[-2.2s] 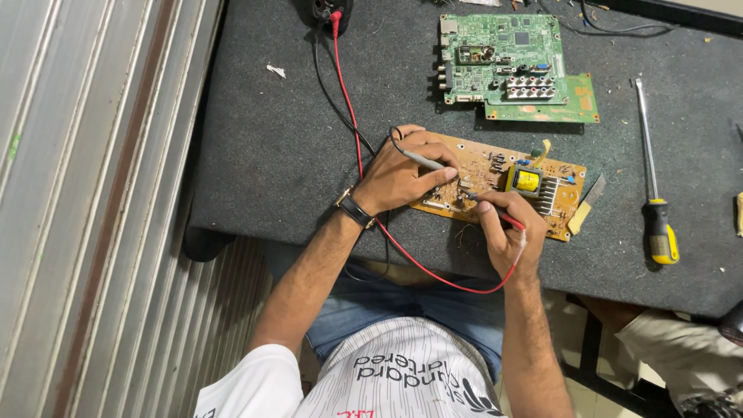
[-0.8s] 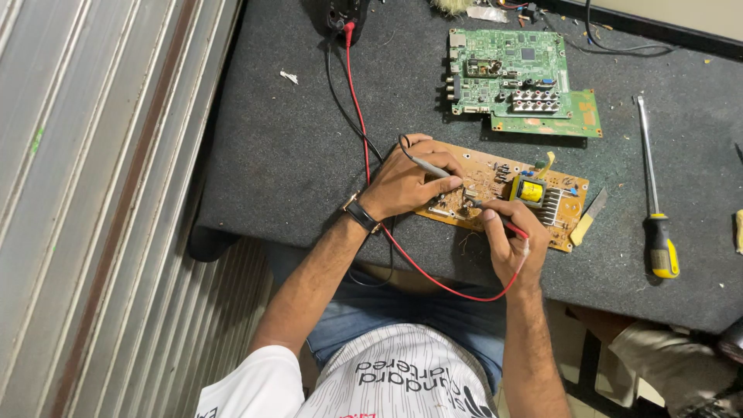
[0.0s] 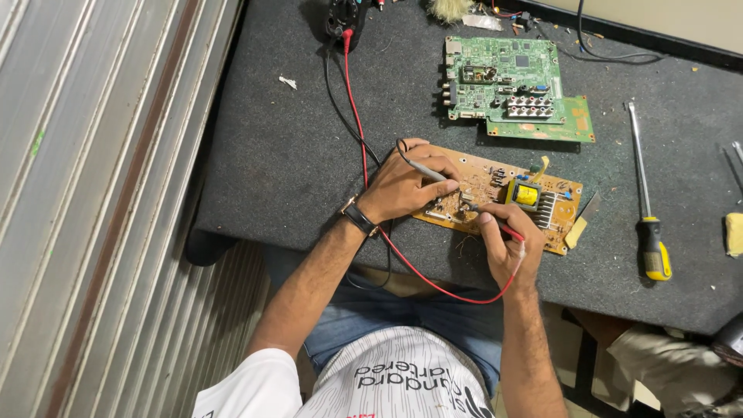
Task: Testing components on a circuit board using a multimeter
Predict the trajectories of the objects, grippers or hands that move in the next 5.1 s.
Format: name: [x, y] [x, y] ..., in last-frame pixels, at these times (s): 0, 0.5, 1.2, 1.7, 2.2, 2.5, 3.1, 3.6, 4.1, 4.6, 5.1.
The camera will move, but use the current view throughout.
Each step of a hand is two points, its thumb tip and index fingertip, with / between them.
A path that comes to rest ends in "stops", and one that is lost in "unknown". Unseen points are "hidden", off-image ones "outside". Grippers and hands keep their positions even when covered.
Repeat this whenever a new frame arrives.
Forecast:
grey multimeter probe with black lead: [428, 172] [429, 173] [422, 170] [374, 178] [386, 176] [399, 176] [416, 165] [421, 165] stops
red multimeter probe with red lead: [499, 224] [500, 224] [503, 226] [496, 231] [491, 210] stops
left hand: [461, 186]/[456, 181] [461, 188]/[457, 180] [454, 184]/[453, 182] [414, 182]/[416, 179] [423, 180]/[423, 176] [435, 182]/[434, 176] [446, 172]/[448, 165] [454, 174]/[455, 166] [455, 180]/[455, 174] stops
right hand: [486, 212]/[480, 208] [485, 211]/[480, 208] [487, 213]/[483, 210] [475, 216]/[473, 211] [473, 198]/[472, 192] [467, 199]/[468, 192] [471, 201]/[468, 195] stops

